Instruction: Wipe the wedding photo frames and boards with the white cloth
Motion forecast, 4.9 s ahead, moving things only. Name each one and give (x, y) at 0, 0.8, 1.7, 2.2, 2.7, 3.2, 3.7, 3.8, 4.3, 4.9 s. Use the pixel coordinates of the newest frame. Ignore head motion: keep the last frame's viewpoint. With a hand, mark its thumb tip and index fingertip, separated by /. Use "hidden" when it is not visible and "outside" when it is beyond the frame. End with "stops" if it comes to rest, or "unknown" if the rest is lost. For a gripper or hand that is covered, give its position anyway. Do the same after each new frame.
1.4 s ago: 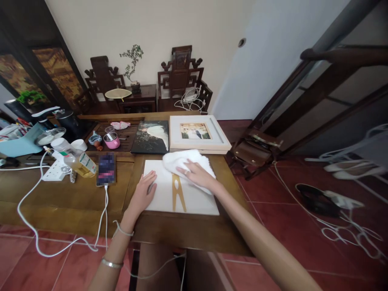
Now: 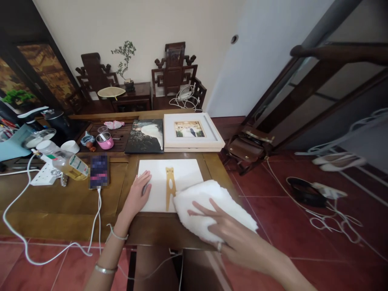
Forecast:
white cloth: (212, 212) (204, 188) (200, 177) (203, 185) (201, 182) (198, 178) (185, 205) (185, 205) (180, 172) (180, 171)
right hand: (219, 237)/(212, 245) (203, 208)/(196, 211) (198, 194)/(190, 194) (202, 201)/(193, 203) (197, 199)/(189, 200) (185, 182)/(182, 184) (180, 230)/(170, 228) (184, 233)/(173, 232) (167, 185)/(160, 181) (171, 186)/(164, 182)

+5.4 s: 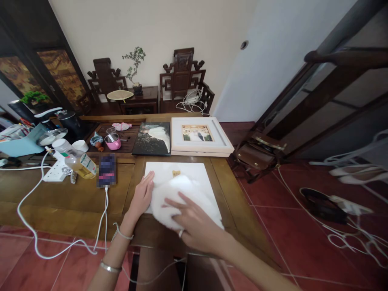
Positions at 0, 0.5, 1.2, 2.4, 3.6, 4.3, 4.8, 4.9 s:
white cloth: (185, 203) (164, 165) (217, 214) (210, 185) (203, 167) (206, 181) (190, 213) (189, 210)
left hand: (150, 181)/(154, 171) (154, 184)/(159, 176) stops
right hand: (176, 234)/(166, 230) (150, 169)/(151, 172) (214, 233)/(213, 240) (201, 199)/(200, 202) (193, 173)/(190, 176) (194, 184)/(195, 189) (186, 238)/(182, 240) (186, 239)/(185, 242)

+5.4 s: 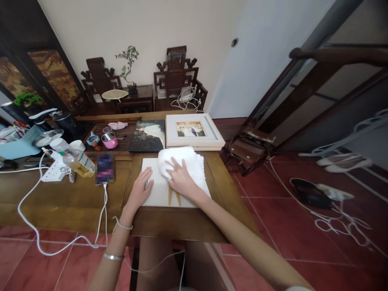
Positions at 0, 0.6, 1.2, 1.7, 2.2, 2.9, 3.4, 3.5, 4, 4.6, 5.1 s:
white cloth: (182, 168) (189, 171) (181, 201) (162, 161) (204, 168) (198, 161) (215, 209) (211, 198) (202, 175) (198, 167) (217, 205)
right hand: (170, 178)/(165, 175) (178, 182)/(177, 183) (173, 224)/(170, 224) (149, 163)/(151, 167) (194, 177)/(192, 180) (187, 166)/(189, 172) (207, 226)/(209, 233) (204, 213)/(204, 216) (193, 191)/(190, 192) (188, 175)/(184, 174) (221, 227)/(210, 230)

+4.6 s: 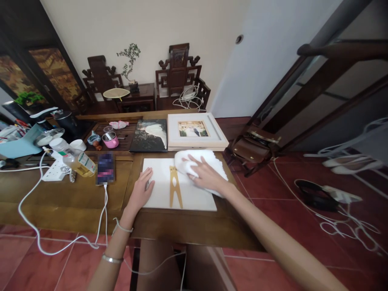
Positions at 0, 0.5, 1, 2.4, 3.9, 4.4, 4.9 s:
white cloth: (200, 168) (220, 208) (197, 166) (194, 188) (188, 196) (159, 160) (208, 188)
right hand: (190, 176)/(185, 174) (224, 231)/(211, 233) (186, 170)/(181, 169) (194, 210)/(180, 208) (180, 216)/(171, 214) (154, 169)/(149, 170) (209, 210)/(197, 210)

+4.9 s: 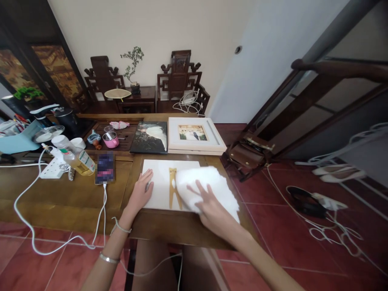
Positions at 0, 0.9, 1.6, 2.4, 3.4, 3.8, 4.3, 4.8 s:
white cloth: (206, 191) (207, 191) (198, 166) (194, 166) (185, 170) (193, 209) (180, 172) (185, 179)
right hand: (207, 212)/(196, 212) (207, 211)/(194, 209) (196, 175)/(187, 175) (187, 176)/(180, 173) (175, 181)/(169, 177) (181, 227)/(174, 226) (162, 186)/(162, 184) (180, 196)/(170, 192)

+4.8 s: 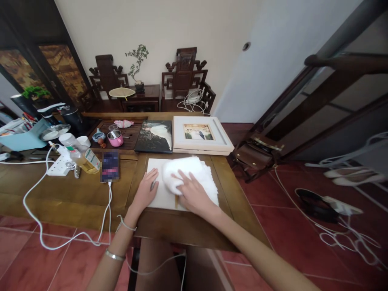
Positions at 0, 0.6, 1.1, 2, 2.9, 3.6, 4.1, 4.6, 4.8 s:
white cloth: (190, 179) (187, 201) (165, 160) (217, 199) (216, 189) (225, 220) (204, 165) (221, 213) (213, 185)
right hand: (185, 196)/(174, 192) (181, 223)/(170, 222) (157, 167)/(154, 168) (219, 224)/(205, 222) (217, 209)/(203, 207) (223, 245)/(208, 243) (195, 174)/(189, 173) (227, 241)/(215, 243) (209, 198)/(201, 199)

